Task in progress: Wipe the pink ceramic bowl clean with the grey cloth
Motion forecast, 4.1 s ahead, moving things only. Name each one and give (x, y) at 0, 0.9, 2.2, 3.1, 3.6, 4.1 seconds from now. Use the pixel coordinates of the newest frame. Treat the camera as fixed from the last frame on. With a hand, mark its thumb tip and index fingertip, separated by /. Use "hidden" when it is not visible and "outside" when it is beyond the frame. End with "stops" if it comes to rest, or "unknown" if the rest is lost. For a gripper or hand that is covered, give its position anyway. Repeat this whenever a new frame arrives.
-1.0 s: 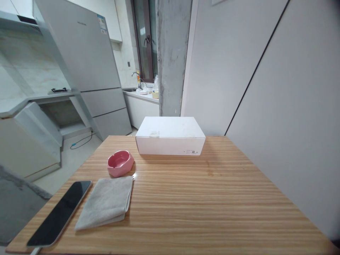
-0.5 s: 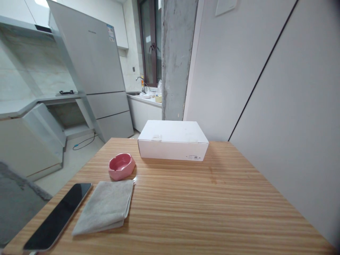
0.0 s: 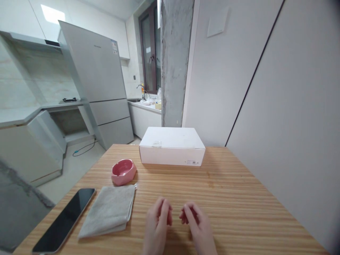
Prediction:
left hand: (170, 205)/(174, 214) (175, 209)/(179, 220) stops
right hand: (186, 209)/(183, 219) (179, 209)/(178, 220) stops

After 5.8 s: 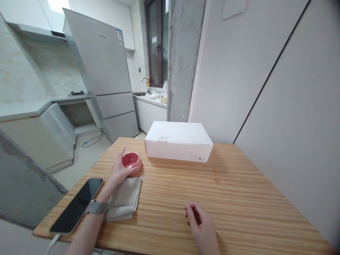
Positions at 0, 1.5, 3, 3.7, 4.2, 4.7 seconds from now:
pink ceramic bowl: (132, 163) (178, 170) (179, 170) (187, 173) (188, 176) (181, 170)
grey cloth: (122, 199) (122, 199) hidden (204, 161) (201, 161) (196, 166)
left hand: (137, 166)/(127, 150) (161, 191)/(160, 169) (183, 184)/(174, 158) (185, 180)/(182, 164) (176, 166)/(186, 168) (176, 165)/(180, 161)

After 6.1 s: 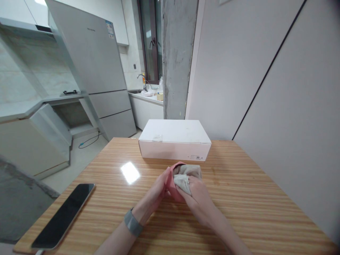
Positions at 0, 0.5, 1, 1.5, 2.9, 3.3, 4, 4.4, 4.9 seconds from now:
pink ceramic bowl: (172, 183) (173, 177) (174, 175) (173, 177) (176, 169) (174, 175) (175, 169) (172, 175) (175, 169)
grey cloth: (186, 178) (185, 176) (188, 174) (187, 177) (186, 180) (185, 181) (183, 182) (180, 185) (185, 182)
left hand: (171, 166)/(180, 166) (175, 169)/(183, 164) (177, 173)/(182, 170) (173, 170)/(181, 169) (174, 172)/(182, 173) (168, 167)/(179, 170) (170, 168)/(177, 172) (166, 165)/(175, 171) (174, 171)/(179, 173)
right hand: (176, 183)/(178, 194) (174, 181)/(174, 190) (177, 178)/(175, 183) (177, 178)/(180, 189) (177, 178)/(179, 187) unknown

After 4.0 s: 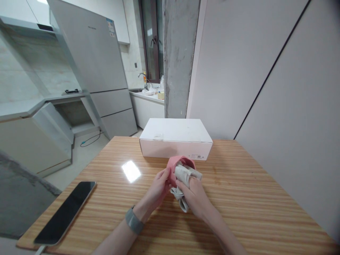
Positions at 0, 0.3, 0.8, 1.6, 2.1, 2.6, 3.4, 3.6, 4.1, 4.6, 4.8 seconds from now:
pink ceramic bowl: (176, 168) (173, 174) (176, 168) (179, 170) (174, 170) (177, 170) (175, 168) (175, 168) (175, 172) (178, 166) (178, 166)
grey cloth: (184, 181) (181, 184) (186, 181) (188, 181) (181, 184) (186, 180) (179, 187) (182, 184) (183, 187) (189, 181) (185, 180)
left hand: (171, 167)/(178, 171) (167, 164)/(176, 169) (175, 170)/(180, 172) (177, 174)/(181, 168) (170, 166)/(180, 167) (174, 172)/(182, 167) (165, 162)/(180, 168) (168, 169)/(174, 173) (169, 166)/(175, 170) (176, 173)/(180, 168) (175, 172)/(180, 167)
right hand: (177, 179)/(175, 184) (177, 185)/(176, 191) (180, 179)/(180, 184) (184, 178)/(185, 182) (178, 185)/(180, 189) (183, 181)/(184, 185) (178, 190)/(172, 187) (181, 185)/(178, 184) (183, 191)/(178, 188) (184, 175)/(181, 169) (177, 182)/(175, 172)

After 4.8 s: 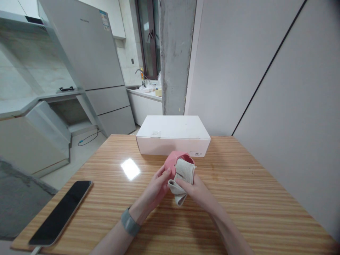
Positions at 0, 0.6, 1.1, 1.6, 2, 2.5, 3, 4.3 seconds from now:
pink ceramic bowl: (175, 163) (174, 169) (174, 169) (170, 168) (172, 171) (177, 179) (174, 173) (172, 169)
grey cloth: (182, 178) (181, 185) (187, 180) (193, 166) (197, 157) (188, 162) stops
left hand: (172, 169)/(177, 164) (166, 164)/(176, 169) (174, 172)/(179, 173) (158, 158)/(168, 157) (158, 159)/(171, 160) (164, 163)/(180, 174) (163, 163)/(173, 162) (169, 167)/(172, 160)
right hand: (174, 179)/(172, 169) (183, 191)/(173, 184) (188, 184)/(178, 173) unknown

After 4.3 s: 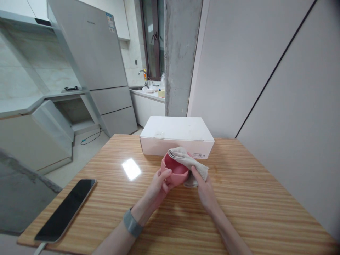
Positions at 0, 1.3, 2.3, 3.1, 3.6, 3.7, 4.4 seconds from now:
pink ceramic bowl: (175, 170) (181, 175) (177, 171) (186, 183) (179, 172) stops
left hand: (172, 169)/(175, 161) (174, 172)/(179, 169) (171, 168)/(174, 166) (173, 170)/(183, 175) (174, 171)/(177, 166) stops

